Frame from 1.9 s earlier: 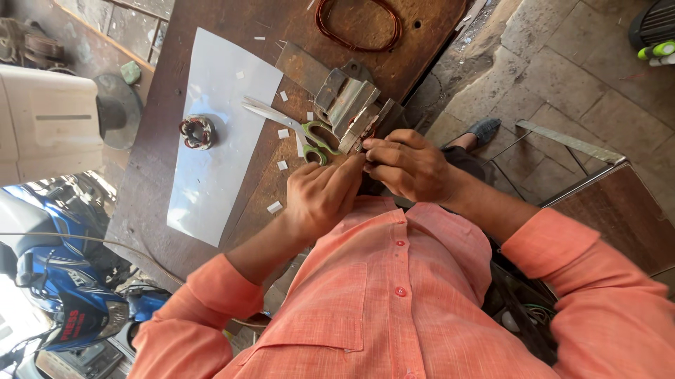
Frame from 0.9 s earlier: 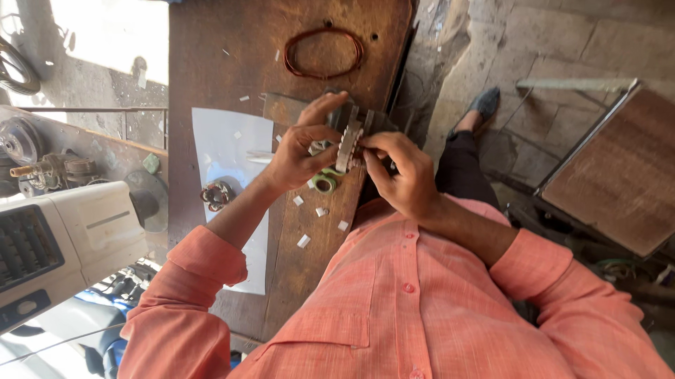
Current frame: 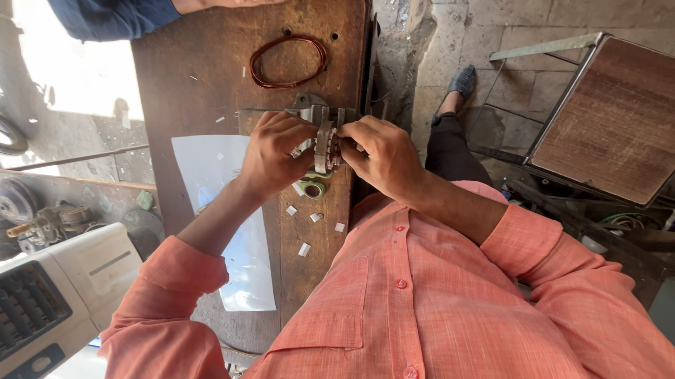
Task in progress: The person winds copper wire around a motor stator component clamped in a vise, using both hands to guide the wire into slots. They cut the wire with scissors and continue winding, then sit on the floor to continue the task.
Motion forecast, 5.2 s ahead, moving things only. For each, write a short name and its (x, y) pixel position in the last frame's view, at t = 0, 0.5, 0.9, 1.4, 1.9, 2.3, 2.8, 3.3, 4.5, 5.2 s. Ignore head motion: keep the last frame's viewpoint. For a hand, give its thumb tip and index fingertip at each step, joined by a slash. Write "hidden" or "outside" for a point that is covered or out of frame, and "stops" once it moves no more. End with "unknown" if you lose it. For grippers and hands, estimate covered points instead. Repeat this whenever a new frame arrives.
green-handled scissors: (302, 181) (302, 181) (302, 181) (302, 181) (302, 181) (302, 181) (302, 181) (282, 163) (300, 193) (293, 169)
small white insulation paper piece: (291, 211) (291, 211) (291, 211) (291, 211) (291, 211) (291, 211) (291, 211) (292, 209) (264, 195) (315, 207)
left hand: (311, 149)/(317, 132) (313, 144)/(312, 129) (311, 144)/(313, 131) (305, 133)/(314, 112) (311, 141)/(326, 115) (306, 138)/(329, 117) (276, 202)/(268, 191) (291, 214)/(290, 202) (261, 201)/(258, 191) (310, 210)/(308, 186)
right hand: (342, 148)/(344, 136) (341, 141)/(342, 131) (335, 146)/(339, 134) (334, 145)/(342, 136) (337, 144)/(338, 134) (332, 141)/(353, 117) (323, 212)/(323, 203) (313, 172)/(288, 159) (321, 218)/(286, 184) (318, 217)/(309, 202)

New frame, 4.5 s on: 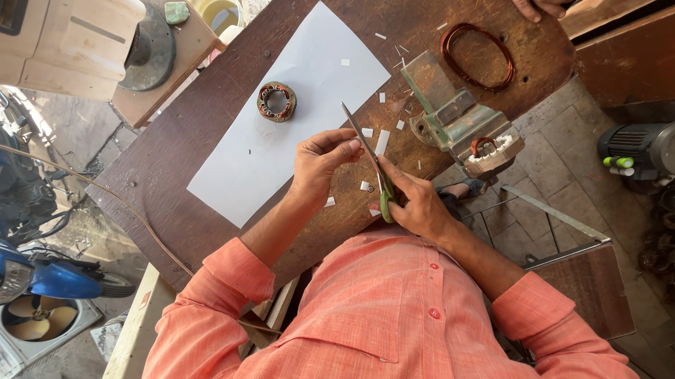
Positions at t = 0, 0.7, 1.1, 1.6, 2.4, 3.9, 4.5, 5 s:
green-handled scissors: (377, 166) (398, 151) stops
small white insulation paper piece: (359, 142) (419, 195) (466, 208) (511, 169) (502, 166) (490, 161) (479, 161) (477, 156)
left hand: (353, 144)/(355, 134) (410, 194)/(418, 173) (456, 208)/(463, 200) (476, 151)/(496, 125) (474, 157)/(493, 144) (465, 153)/(493, 144) (465, 151)/(487, 140) (463, 145)/(487, 143)
right hand: (378, 202)/(381, 151) (419, 206)/(428, 190) (461, 214)/(474, 205) (514, 172)/(518, 168) (501, 173)/(510, 167) (494, 165)/(495, 163) (479, 168)/(502, 154) (478, 159)/(495, 157)

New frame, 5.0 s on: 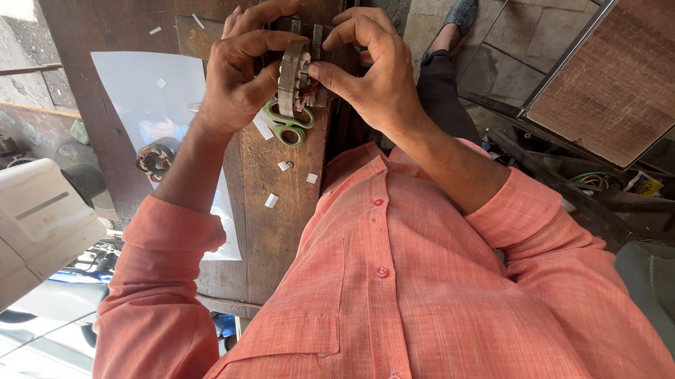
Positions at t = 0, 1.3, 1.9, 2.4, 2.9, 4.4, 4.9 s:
green-handled scissors: (264, 114) (264, 114) (264, 114) (264, 114) (264, 114) (261, 99) (310, 162)
small white insulation paper piece: (311, 178) (311, 178) (311, 178) (311, 178) (311, 178) hidden (231, 151)
left hand: (281, 73)/(302, 46) (279, 94)/(277, 81) (287, 95)/(280, 80) (285, 94)/(283, 87) (284, 90)/(281, 76) (282, 183)/(277, 169) (228, 158)/(226, 142)
right hand: (311, 70)/(331, 47) (307, 105)/(313, 88) (307, 104)/(312, 85) (306, 117)/(310, 102) (307, 109)/(310, 96) (290, 128)/(266, 94) (310, 195)/(282, 144)

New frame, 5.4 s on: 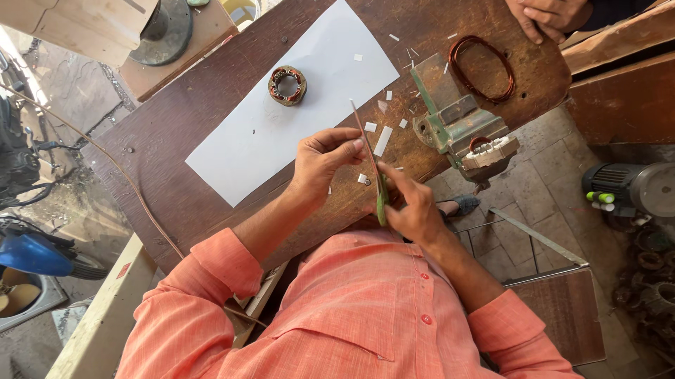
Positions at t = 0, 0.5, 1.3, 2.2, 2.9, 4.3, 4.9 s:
green-handled scissors: (374, 168) (387, 158) stops
small white insulation paper piece: (362, 142) (386, 171) (445, 208) (459, 183) (468, 174) hidden hidden
left hand: (356, 143)/(360, 135) (384, 172)/(386, 165) (443, 208)/(456, 197) (445, 187)/(457, 162) (445, 186)/(458, 165) (450, 147)/(437, 143) (431, 145)/(416, 145)
right hand: (366, 205)/(380, 161) (390, 193)/(399, 162) (450, 214)/(462, 202) (467, 193)/(477, 185) (476, 179)/(486, 173) (455, 186)/(471, 167) (461, 179)/(470, 167)

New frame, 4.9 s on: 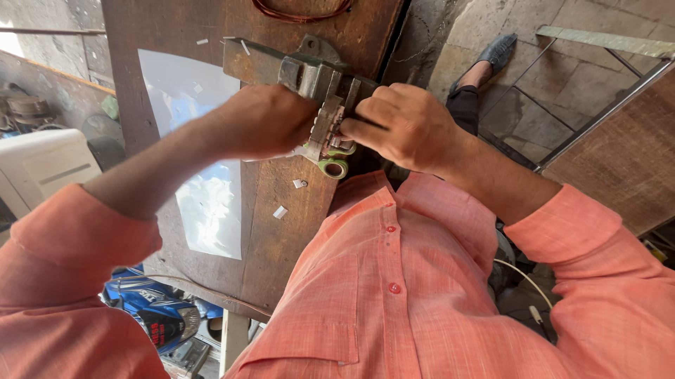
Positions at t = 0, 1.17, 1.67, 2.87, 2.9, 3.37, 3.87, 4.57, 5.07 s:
metal vise handle: (404, 99) (404, 99) (404, 99) (404, 99) (404, 99) (403, 112) (378, 154) (385, 146) (399, 101)
left hand: (307, 120)/(297, 129) (343, 161)/(356, 157) (351, 160)/(364, 158) (346, 177)/(354, 164) (346, 178)/(353, 164) (336, 167)/(316, 121) (332, 149)/(341, 130) (321, 119)/(333, 127) (320, 129)/(335, 132)
right hand: (350, 140)/(344, 127) (348, 172)/(345, 164) (355, 171)/(363, 175) (363, 165)/(356, 151) (362, 169)/(356, 155) (421, 62)/(424, 74) (372, 160)/(369, 147) (365, 140)/(405, 69) (382, 90)/(417, 63)

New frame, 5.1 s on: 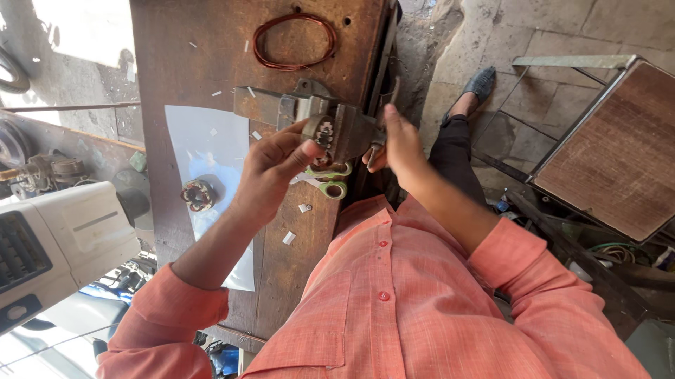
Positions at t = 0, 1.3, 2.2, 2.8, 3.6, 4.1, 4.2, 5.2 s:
metal stator with white slot liners: (321, 138) (314, 143) (321, 141) (330, 133) (331, 143) (334, 137) (338, 133) (343, 137)
copper wire coil: (294, 41) (294, 41) (294, 41) (294, 41) (294, 41) (294, 41) (294, 34) (298, 25)
metal vise handle: (384, 124) hidden hidden (370, 120) (367, 125) hidden hidden hidden
left hand: (310, 145)/(326, 150) (305, 170)/(305, 137) (314, 172)/(300, 159) (321, 171)/(315, 150) (331, 179)/(324, 159) (328, 170)/(318, 152) (331, 170)/(322, 151) (283, 19)/outside
right hand: (365, 115)/(395, 92) (324, 189)/(320, 149) (314, 171)/(321, 167) (365, 115)/(372, 87) (342, 123)/(351, 92) (355, 35)/(354, 13) (297, 49)/(302, 35) (286, 15)/(282, 4)

